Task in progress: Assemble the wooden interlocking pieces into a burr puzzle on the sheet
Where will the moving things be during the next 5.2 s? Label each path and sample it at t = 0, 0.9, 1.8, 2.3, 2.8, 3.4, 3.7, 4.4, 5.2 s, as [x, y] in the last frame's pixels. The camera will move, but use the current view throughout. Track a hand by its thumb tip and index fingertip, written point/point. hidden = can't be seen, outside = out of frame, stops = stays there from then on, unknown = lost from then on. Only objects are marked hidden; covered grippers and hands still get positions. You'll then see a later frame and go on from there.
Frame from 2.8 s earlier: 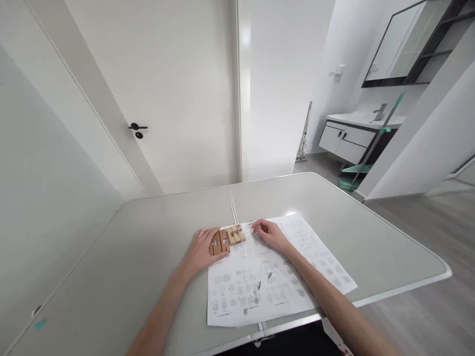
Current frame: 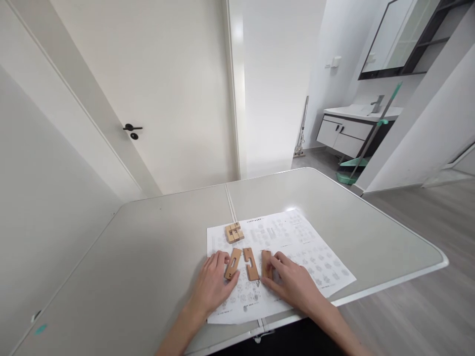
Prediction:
brown wooden plank with closed slot: [233, 263] [234, 243] [240, 238] [234, 233] [240, 237] [241, 239] [234, 244] [231, 242] [235, 246]
brown notched wooden plank: [266, 263] [260, 256] [244, 246] [241, 245] [246, 248] [245, 247] [238, 247] [236, 251] [241, 253]
brown C-shaped wooden plank: [251, 263] [251, 263] [251, 263] [251, 263] hidden hidden hidden [250, 262] [261, 255]
left hand: [235, 270]/[232, 265] [233, 245]/[237, 247] [238, 251]/[240, 234] [229, 247]/[232, 230] [233, 249]/[238, 232] [234, 248]/[236, 231] [225, 238]/[242, 238] [224, 236]/[236, 236] [229, 240]/[240, 237]
right hand: [266, 277]/[269, 270] [269, 262]/[267, 267] [249, 248]/[250, 257] [246, 251]/[247, 263] [245, 251]/[240, 252] [246, 252]/[239, 246] [241, 255]/[234, 252] [254, 271]/[252, 255] [265, 243]/[265, 252]

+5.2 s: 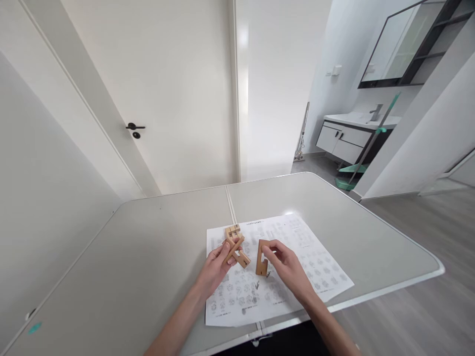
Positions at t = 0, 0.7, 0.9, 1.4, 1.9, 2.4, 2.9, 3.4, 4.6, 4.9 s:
brown wooden plank with closed slot: [235, 248] [232, 265] [231, 266] [229, 266] [229, 265] [233, 260] [233, 261] [237, 264] [239, 268] [237, 268]
brown notched wooden plank: [240, 256] [241, 274] [239, 277] [235, 276] [235, 275] [241, 270] [240, 271] [246, 274] [246, 276] [247, 278]
brown C-shaped wooden plank: [262, 257] [244, 254] [244, 255] [238, 257] [236, 258] [242, 254] [242, 254] [245, 257] [243, 259] [242, 261]
left hand: [229, 243]/[240, 240] [238, 252]/[246, 258] [240, 254]/[245, 262] [236, 253]/[239, 260] [231, 246]/[243, 249] [236, 274]/[245, 242] [236, 266]/[246, 248] [245, 267]/[246, 259] [243, 271]/[240, 272] [245, 272]/[248, 271]
right hand: [265, 246]/[264, 256] [246, 251]/[239, 258] [246, 251]/[240, 260] [248, 247]/[244, 251] [245, 251]/[246, 251] [247, 248]/[248, 252] [248, 249]/[248, 253] [251, 249]/[250, 256] [250, 249]/[251, 258] [251, 249]/[254, 261]

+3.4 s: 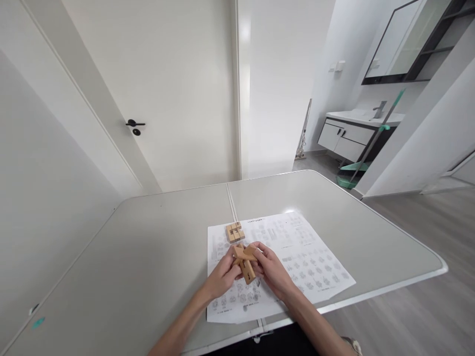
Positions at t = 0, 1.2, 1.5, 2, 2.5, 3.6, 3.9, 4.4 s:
brown wooden plank with closed slot: [237, 261] [240, 265] [238, 265] [234, 265] [233, 266] [240, 269] [238, 269] [277, 229]
brown notched wooden plank: [247, 271] [247, 273] [248, 275] [242, 271] [242, 272] [244, 270] [242, 271] [277, 228]
brown C-shaped wooden plank: [246, 254] [244, 256] [243, 259] [241, 254] [242, 256] [241, 259] [242, 260] [277, 226]
left hand: [246, 265]/[247, 257] [243, 268]/[241, 269] [245, 269]/[249, 269] [253, 285]/[249, 248] [251, 285]/[247, 250] [253, 284]/[250, 246] [251, 287]/[248, 245] [242, 254]/[237, 235]
right hand: [251, 246]/[250, 254] [251, 247]/[252, 256] [252, 247]/[255, 259] [252, 252]/[247, 256] [251, 252]/[248, 258] [252, 256]/[252, 265] [253, 260]/[255, 268] [288, 226]/[288, 233]

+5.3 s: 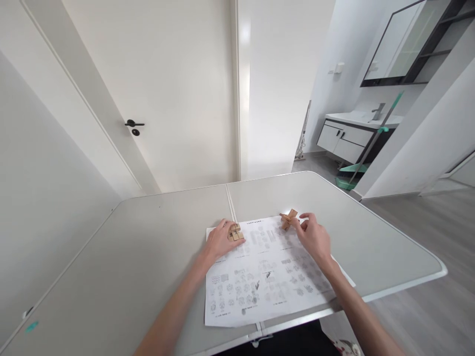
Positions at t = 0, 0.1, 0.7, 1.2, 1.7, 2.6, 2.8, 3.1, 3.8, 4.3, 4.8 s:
bunch of pale notched wooden blocks: [235, 233] [237, 237] [241, 237] [234, 229] [234, 231] [229, 242] [228, 241] [225, 240] [234, 239] [239, 236] [241, 235]
left hand: [245, 241]/[239, 227] [248, 247]/[241, 232] [238, 253]/[234, 231] [232, 242]/[226, 222] [223, 234]/[232, 232] [223, 239]/[234, 246] [225, 239]/[232, 246] [213, 235]/[234, 242] [229, 234]/[241, 236] [214, 230]/[215, 241] [217, 233]/[213, 235]
right hand: [295, 219]/[300, 220] [291, 219]/[294, 220] [249, 244]/[249, 228] [239, 233]/[236, 216] [235, 243]/[231, 220] [235, 249]/[226, 238] [235, 248]/[226, 240] [223, 254]/[218, 229] [231, 249]/[229, 226] [237, 244]/[238, 223] [239, 243]/[240, 225]

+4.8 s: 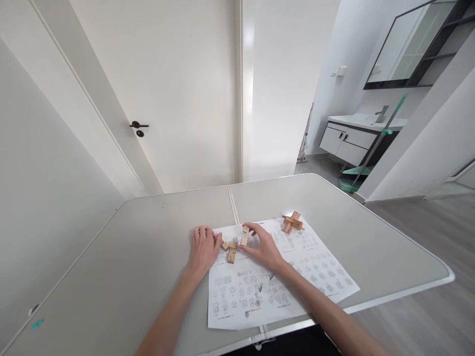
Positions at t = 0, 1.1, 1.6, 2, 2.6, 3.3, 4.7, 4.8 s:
bunch of pale notched wooden blocks: [244, 236] [234, 240] stops
left hand: [220, 234]/[216, 235] [238, 248]/[228, 235] [244, 253]/[229, 239] [243, 253]/[228, 240] [242, 249]/[226, 236] [243, 251]/[228, 241] [243, 253]/[236, 231] [244, 253]/[238, 231]
right hand: [241, 244]/[243, 226] [227, 249]/[240, 232] [227, 251]/[239, 232] [226, 250]/[238, 230] [226, 246]/[231, 228] [229, 247]/[233, 228] [242, 230]/[240, 240] [244, 231]/[244, 239]

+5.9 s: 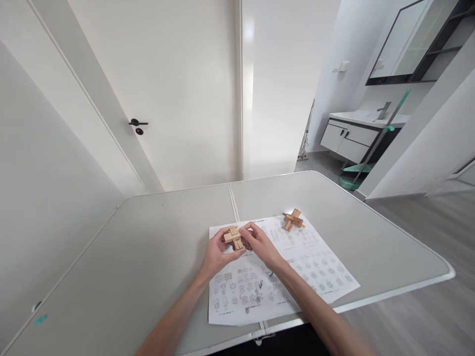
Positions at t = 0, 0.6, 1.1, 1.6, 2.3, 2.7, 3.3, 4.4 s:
bunch of pale notched wooden blocks: [234, 238] [234, 238] [233, 239] [213, 225] [222, 230] [226, 232] [232, 237] [234, 234]
small pale wooden bar: hidden hidden hidden [225, 244] [233, 228] [233, 230] stops
left hand: [245, 251]/[238, 230] [245, 250]/[239, 233] [245, 251]/[238, 232] [223, 228]/[214, 219] [233, 236]/[224, 220] [237, 239]/[228, 222] [239, 247]/[237, 226] [238, 241]/[231, 219]
right hand: [240, 228]/[243, 236] [241, 228]/[243, 236] [240, 228]/[242, 236] [224, 250]/[226, 237] [239, 226]/[233, 227] [238, 229]/[227, 233] [237, 236]/[232, 232] [241, 223]/[244, 241]

